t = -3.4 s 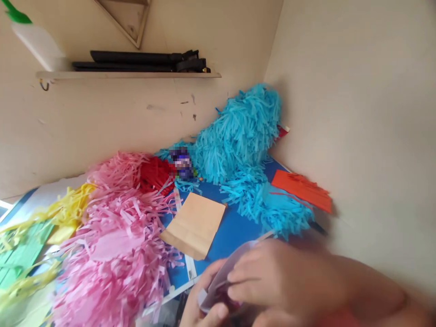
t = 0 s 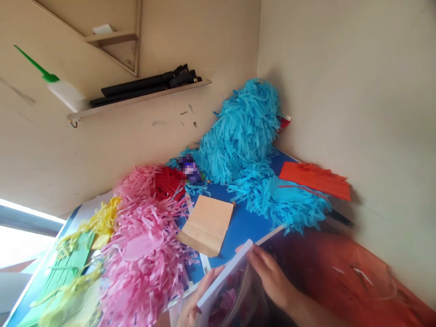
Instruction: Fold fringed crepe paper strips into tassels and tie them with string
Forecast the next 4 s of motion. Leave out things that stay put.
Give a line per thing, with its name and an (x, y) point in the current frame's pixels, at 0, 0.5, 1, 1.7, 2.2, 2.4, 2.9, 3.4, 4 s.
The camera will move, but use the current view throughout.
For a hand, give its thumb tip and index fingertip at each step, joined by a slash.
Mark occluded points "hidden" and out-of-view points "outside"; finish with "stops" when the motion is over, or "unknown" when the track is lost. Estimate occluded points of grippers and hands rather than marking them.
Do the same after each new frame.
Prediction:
right hand: (248, 250)/(235, 254) (260, 258)/(238, 249) (252, 277)/(257, 243) (250, 268)/(254, 244) (252, 258)/(255, 256) (252, 257)/(252, 234) (249, 260)/(240, 251) (243, 244)/(233, 245) (237, 254)/(233, 254)

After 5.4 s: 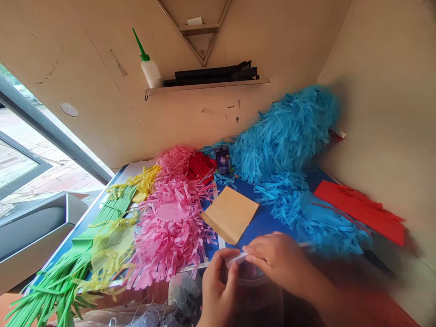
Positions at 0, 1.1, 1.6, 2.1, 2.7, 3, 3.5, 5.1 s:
white paper bag with colorful bunting print: (249, 286) (258, 291) (266, 285) (269, 282) (278, 283) (276, 288) (272, 290) (258, 276)
left hand: (234, 260)/(236, 255) (249, 266)/(242, 253) (255, 263)/(250, 245) (258, 263)/(267, 250) (270, 263)/(282, 257) (274, 270)/(284, 263) (253, 281)/(260, 272) (238, 266)/(246, 255)

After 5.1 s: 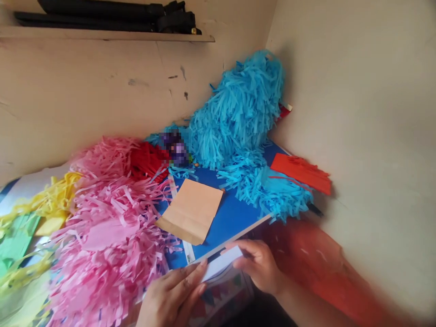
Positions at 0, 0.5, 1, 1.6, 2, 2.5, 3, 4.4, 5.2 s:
white paper bag with colorful bunting print: (225, 286) (238, 303) (237, 303) (236, 303) (233, 303) (233, 300) (233, 302) (236, 310) outside
small piece of clear tape: hidden hidden hidden hidden hidden hidden (210, 187) (254, 211) hidden
left hand: (200, 287)/(208, 267) (217, 310)/(219, 287) unknown
right hand: (231, 264)/(224, 252) (234, 224)/(226, 224) (216, 187)/(216, 187) (206, 189)/(204, 194) (206, 190)/(205, 195) (206, 190)/(205, 191) (204, 192)/(204, 195) (272, 286)/(264, 219) (267, 315)/(269, 303)

